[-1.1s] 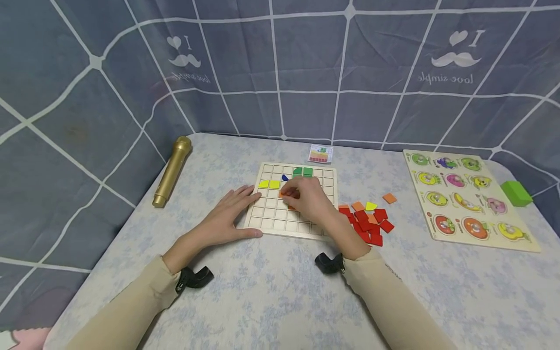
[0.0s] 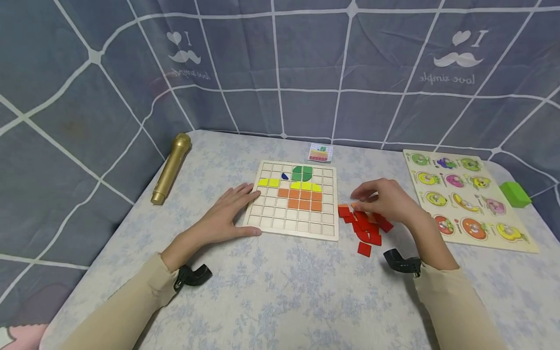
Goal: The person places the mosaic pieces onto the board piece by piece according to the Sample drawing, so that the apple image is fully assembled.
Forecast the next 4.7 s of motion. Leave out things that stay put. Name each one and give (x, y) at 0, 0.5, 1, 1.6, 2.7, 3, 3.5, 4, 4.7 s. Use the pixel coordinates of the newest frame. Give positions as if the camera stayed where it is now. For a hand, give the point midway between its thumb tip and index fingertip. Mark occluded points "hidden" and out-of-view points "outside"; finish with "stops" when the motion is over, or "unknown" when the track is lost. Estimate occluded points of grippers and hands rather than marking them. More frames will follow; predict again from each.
red square tile: hidden hidden (358, 204) (337, 207) (316, 215) stops
red square tile: (344, 211) (344, 211) (344, 211) hidden hidden hidden (344, 210) (343, 206) (317, 209)
right hand: (350, 203) (352, 204) (352, 205) (328, 208) (307, 217) (318, 209) (340, 210) (338, 208) (313, 212)

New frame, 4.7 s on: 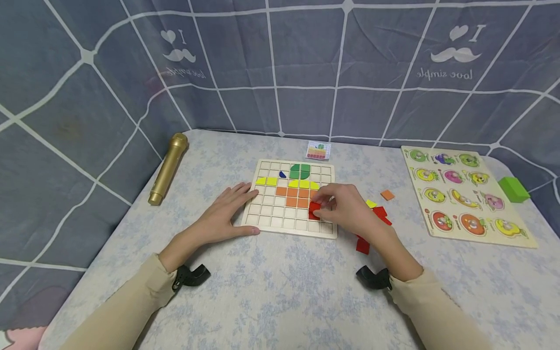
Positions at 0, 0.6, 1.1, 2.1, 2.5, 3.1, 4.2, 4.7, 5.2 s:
red square tile: (315, 207) (302, 211) stops
orange square tile: hidden hidden hidden (343, 206) (342, 206) (332, 196) (280, 198) stops
right hand: (311, 211) (299, 216) (301, 216) (336, 208) (336, 209) (323, 198) (274, 197) (275, 198) (287, 199)

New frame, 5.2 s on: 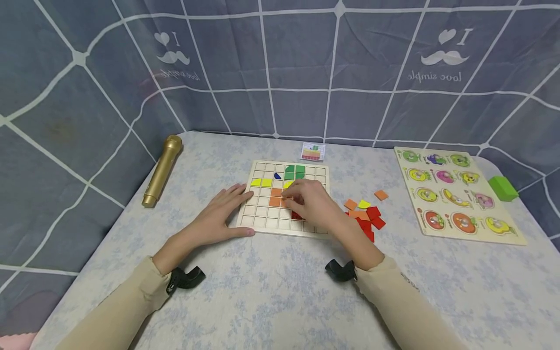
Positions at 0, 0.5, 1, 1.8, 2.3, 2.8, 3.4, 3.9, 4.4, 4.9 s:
orange square tile: (351, 204) (351, 204) (350, 203) (327, 196) (284, 193) (267, 198) (262, 201) stops
right hand: (282, 200) (337, 194) (344, 203) (320, 198) (279, 195) (258, 198) (256, 203) (268, 197) (317, 188) (362, 180)

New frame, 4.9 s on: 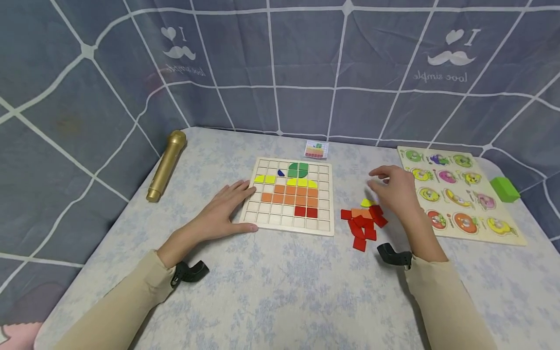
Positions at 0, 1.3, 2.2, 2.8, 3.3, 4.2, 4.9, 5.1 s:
orange square tile: hidden (357, 183) (275, 188) (268, 189) stops
yellow square tile: (366, 203) (366, 203) (366, 203) (366, 203) (366, 203) (366, 203) (362, 196) (361, 189)
right hand: (366, 179) (351, 184) (267, 187) (264, 191) (294, 192) (358, 193) (358, 199) (360, 193)

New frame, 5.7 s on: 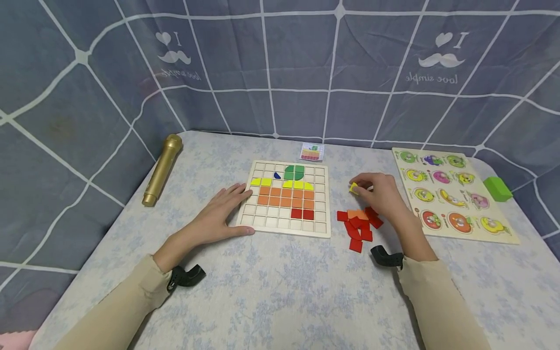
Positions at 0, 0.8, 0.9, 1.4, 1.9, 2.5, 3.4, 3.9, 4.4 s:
yellow square tile: (353, 187) (295, 181) (287, 180) (274, 181) stops
red square tile: (342, 216) (342, 216) (342, 216) (342, 216) (342, 216) (342, 216) (342, 213) (335, 210) (303, 221)
right hand: (350, 187) (292, 179) (284, 179) (272, 180) (281, 183) (324, 195) (339, 213) (331, 213) (300, 223)

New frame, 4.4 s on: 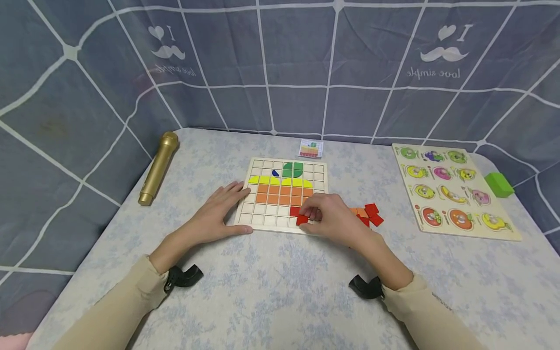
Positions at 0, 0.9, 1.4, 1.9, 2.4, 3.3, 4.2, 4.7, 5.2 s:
red square tile: hidden hidden (356, 220) (350, 209) (323, 205) (285, 219) stops
right hand: (299, 223) (320, 211) (352, 218) (347, 212) (321, 211) (287, 224) (282, 226) (281, 232) (312, 211)

